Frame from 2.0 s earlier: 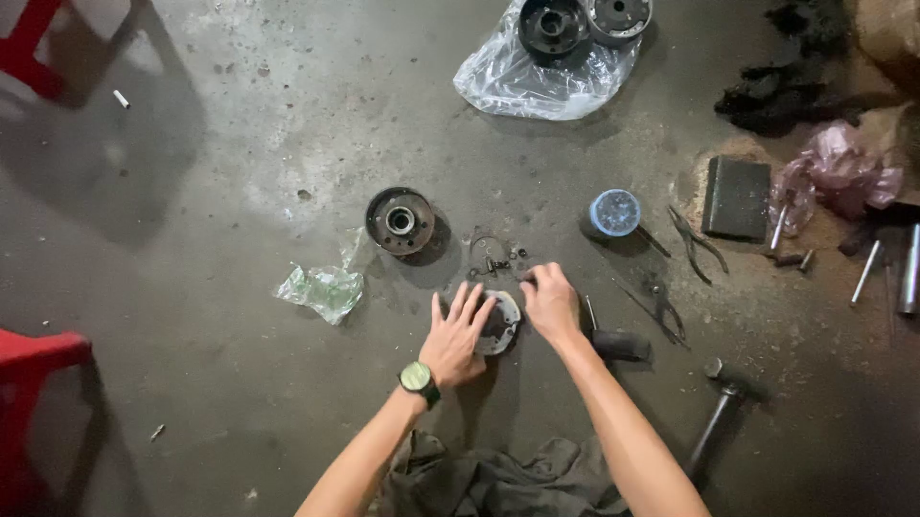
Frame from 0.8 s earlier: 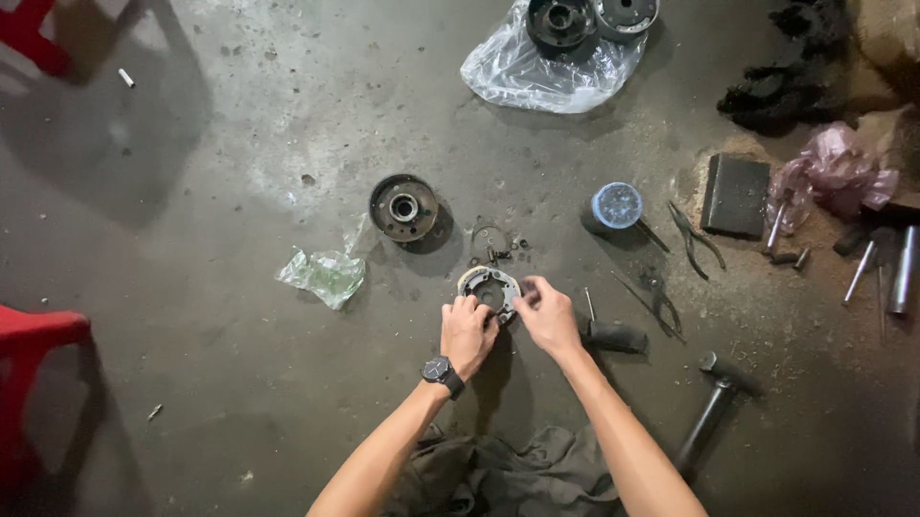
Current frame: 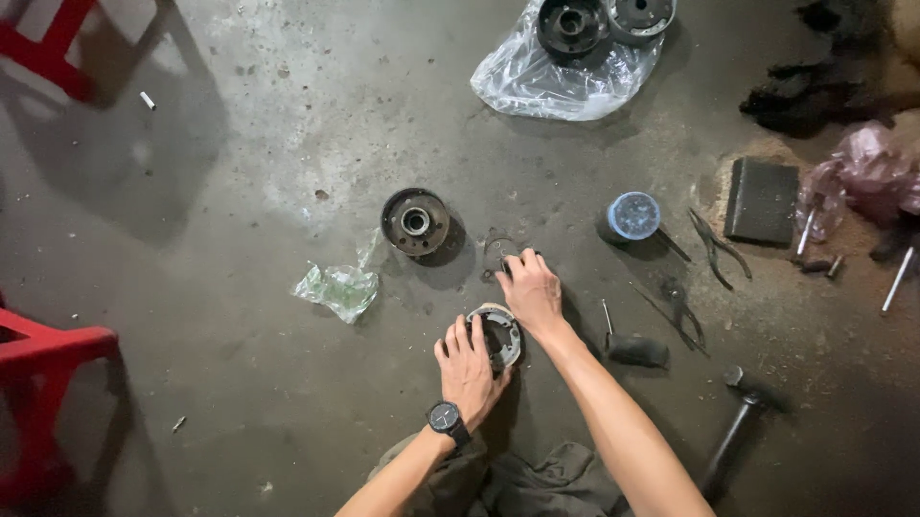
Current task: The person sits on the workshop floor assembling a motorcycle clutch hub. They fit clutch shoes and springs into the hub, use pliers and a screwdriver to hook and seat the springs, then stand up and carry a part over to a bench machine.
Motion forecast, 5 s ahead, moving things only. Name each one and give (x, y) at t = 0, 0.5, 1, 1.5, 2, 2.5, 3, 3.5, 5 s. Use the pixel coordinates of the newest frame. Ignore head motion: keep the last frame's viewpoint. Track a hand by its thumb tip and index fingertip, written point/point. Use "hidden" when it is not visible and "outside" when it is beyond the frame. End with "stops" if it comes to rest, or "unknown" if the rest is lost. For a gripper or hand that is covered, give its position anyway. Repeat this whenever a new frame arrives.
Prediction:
round silver clutch shoe assembly: (492, 336) (507, 328) (508, 323) (506, 324) (510, 335) (508, 338) (519, 346) (523, 349) (529, 365)
thin screwdriver: (670, 319) (670, 319) (670, 319) (670, 319) (670, 319) (673, 337) (543, 347) (530, 360) (594, 354)
small dark clutch spring: (506, 266) (549, 298) (520, 319) hidden hidden hidden hidden hidden hidden
left hand: (507, 368)/(473, 316) (477, 366)/(501, 296) (502, 342)/(500, 334) (500, 352)/(500, 345) (495, 377)/(491, 307) (483, 372)/(496, 309) (510, 374)/(488, 319) (510, 355)/(503, 318) (527, 402)/(540, 342)
right hand: (498, 274)/(507, 262) (542, 298)/(547, 291) (533, 323)/(534, 314) (541, 329)/(541, 314) (566, 327)/(572, 319) (650, 325)/(660, 321) (540, 345)/(549, 344) (532, 360)/(534, 355) (590, 357)/(602, 357)

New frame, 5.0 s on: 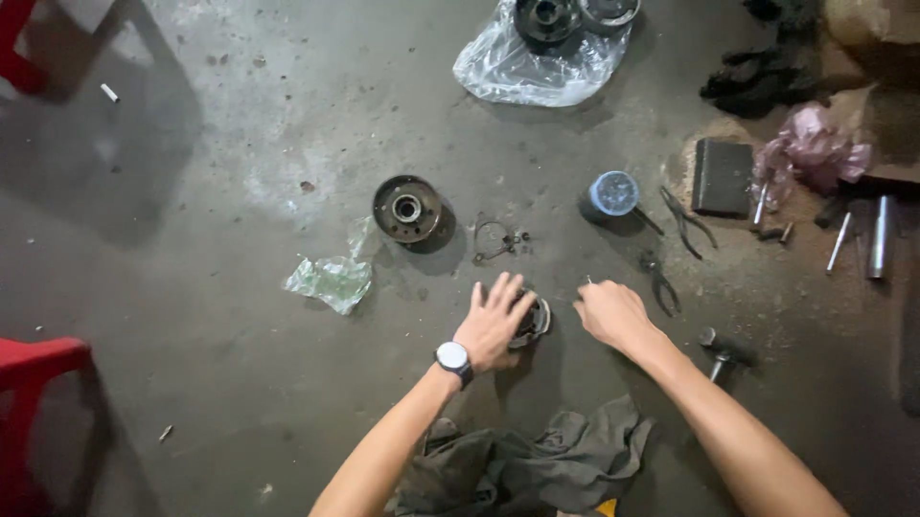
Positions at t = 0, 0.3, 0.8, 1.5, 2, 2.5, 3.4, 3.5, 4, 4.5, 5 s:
round silver clutch shoe assembly: (520, 317) (513, 300) (521, 312) (526, 323) (526, 325) (516, 336) (520, 305) (520, 305) (523, 309) (523, 315) (520, 320)
thin screwdriver: (582, 300) (567, 307) (534, 312) (520, 337) (527, 333) (531, 321) (538, 301) (537, 304) (521, 321) hidden hidden
left hand: (519, 352)/(531, 293) (518, 308)/(491, 276) (514, 327)/(493, 300) (508, 325)/(501, 301) (505, 321)/(503, 305) (493, 315)/(493, 306) (462, 292)/(468, 275) (473, 295)/(472, 269) (504, 310)/(499, 283) (501, 310)/(496, 298) (505, 293)/(495, 289)
right hand: (578, 306)/(588, 306) (567, 312)/(569, 306) (536, 313)/(537, 308) (522, 341)/(521, 338) (530, 324)/(528, 325) (506, 321)/(512, 317) (536, 304)/(539, 300) (532, 306)/(536, 301) (522, 324)/(520, 325) (529, 325)/(528, 326) (501, 311)/(502, 309)

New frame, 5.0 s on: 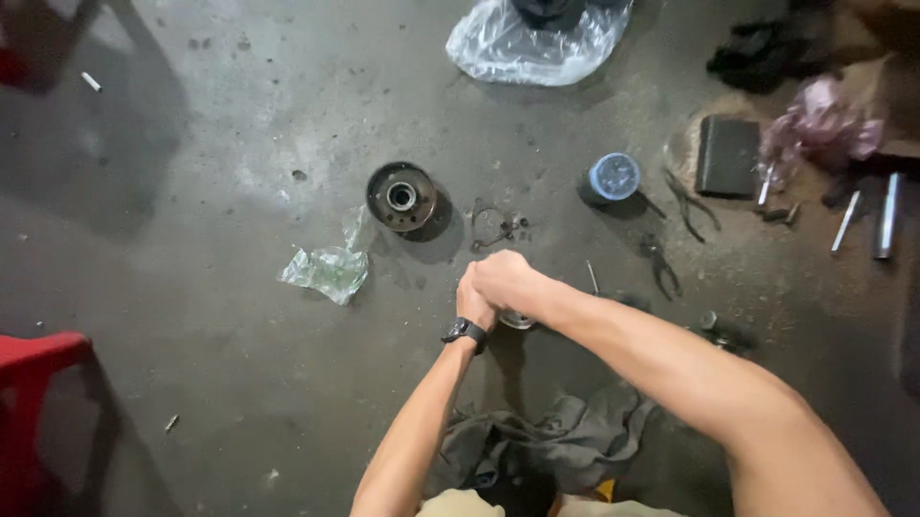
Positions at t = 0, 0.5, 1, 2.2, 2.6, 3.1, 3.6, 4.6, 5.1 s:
round silver clutch shoe assembly: (515, 302) (518, 308) (516, 306) (526, 311) (526, 312) (528, 313) (530, 323) (533, 304) (516, 277)
thin screwdriver: hidden hidden (532, 305) (525, 324) (525, 323) (528, 323) (541, 317) (566, 304) (566, 280)
left hand: (500, 274)/(489, 270) (492, 286)/(488, 278) (501, 305)/(501, 276) (502, 307)/(502, 289) (507, 306)/(503, 289) (508, 310)/(505, 291) (507, 294)/(506, 290) (523, 333)/(508, 287) (481, 299)/(465, 259)
right hand: (495, 293)/(496, 290) (552, 289)/(557, 285) (530, 304)/(531, 300) (525, 322)/(523, 324) (525, 320)/(524, 322) (527, 320)/(527, 319) (517, 312)/(523, 311) (564, 303)/(562, 301) (561, 279)/(560, 272)

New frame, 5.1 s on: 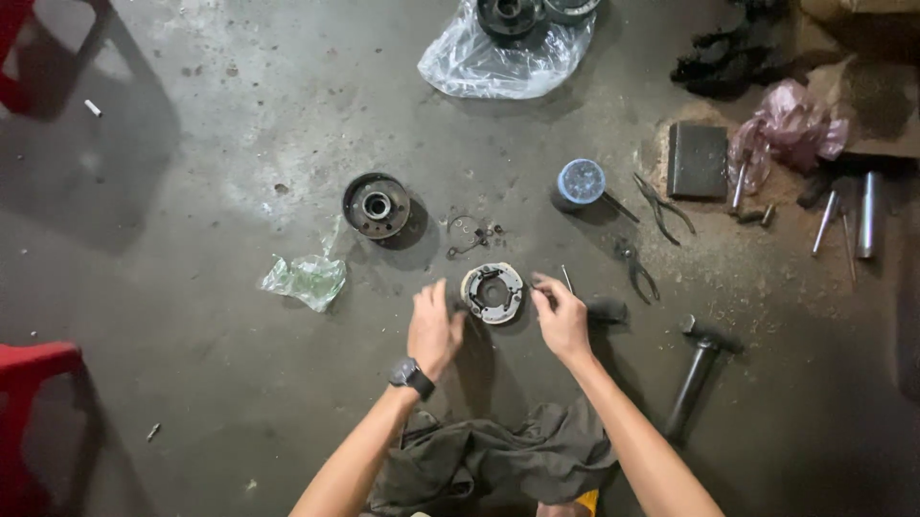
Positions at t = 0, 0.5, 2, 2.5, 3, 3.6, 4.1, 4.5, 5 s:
round silver clutch shoe assembly: (493, 293) (459, 289) (462, 289) (462, 292) (468, 291) (488, 291) (499, 304) stops
thin screwdriver: (545, 294) (497, 334) (499, 295) (497, 280) (515, 313) (520, 292) (517, 307) (515, 308) (502, 318)
left hand: (460, 317)/(442, 278) (442, 289)/(435, 267) (474, 314)/(470, 308) (469, 303)/(463, 302) (484, 308)/(443, 262) (475, 294)/(462, 255) (485, 322)/(470, 284) (483, 317)/(468, 283) (484, 310)/(470, 288)
right hand: (539, 294)/(539, 287) (490, 323)/(487, 323) (489, 301)/(486, 294) (480, 285)/(491, 272) (509, 310)/(501, 312) (516, 297)/(519, 294) (513, 307)/(519, 303) (512, 310)/(515, 307) (499, 315)/(501, 315)

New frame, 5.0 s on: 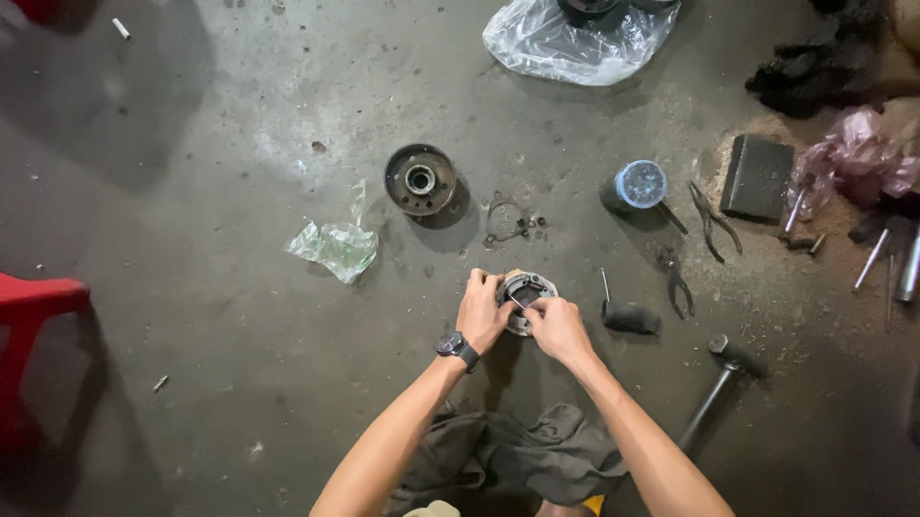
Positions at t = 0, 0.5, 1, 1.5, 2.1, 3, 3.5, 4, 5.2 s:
round silver clutch shoe assembly: (526, 303) (529, 306) (518, 317) (526, 310) (530, 312) (527, 318) stops
thin screwdriver: (529, 313) (529, 316) (531, 314) (533, 312) (538, 317) (520, 330) (521, 332) (523, 334) hidden
left hand: (513, 303)/(502, 278) (510, 303)/(503, 289) (505, 303)/(500, 294) (517, 311)/(506, 292) (516, 315)/(506, 287) (509, 313)/(503, 299) (506, 315)/(503, 302) (512, 321)/(512, 298) (509, 316)/(505, 305)
right hand: (528, 310)/(528, 309) (527, 312)/(528, 314) (515, 320)/(516, 309) (532, 315)/(537, 316) (537, 318)/(539, 316) (519, 327)/(518, 329) (526, 318)/(528, 321) (524, 335)/(518, 341) (527, 332)/(528, 327)

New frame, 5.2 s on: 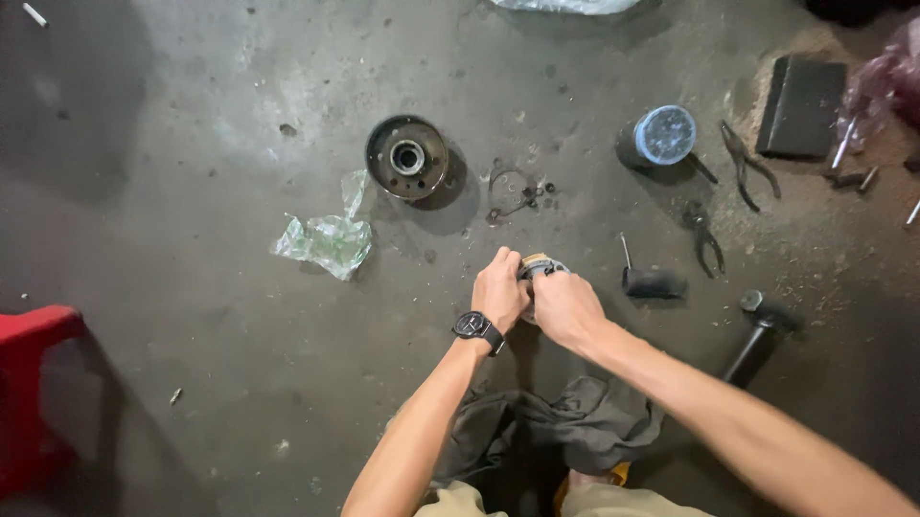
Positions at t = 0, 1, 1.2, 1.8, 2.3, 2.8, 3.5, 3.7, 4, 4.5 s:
round silver clutch shoe assembly: (542, 287) (552, 300) (549, 299) (549, 299) (553, 300) (552, 297) (547, 305) (550, 306) (550, 308) (544, 300)
thin screwdriver: hidden (569, 311) (559, 305) (543, 311) (545, 311) (547, 306) hidden hidden hidden hidden
left hand: (522, 280)/(517, 269) (528, 302)/(518, 284) (530, 310)/(517, 283) (529, 302)/(517, 285) (532, 301)/(524, 279) (526, 296)/(521, 283) (521, 284)/(518, 275) (531, 298)/(517, 286) (529, 288)/(521, 281) (523, 289)/(514, 279)
right hand: (543, 296)/(544, 289) (569, 313)/(572, 309) (562, 305)/(566, 305) (548, 310)/(543, 314) (548, 311)/(538, 316) (548, 303)/(544, 297) (533, 275)/(534, 267) (532, 289)/(535, 275) (535, 298)/(531, 278) (559, 260)/(554, 251)

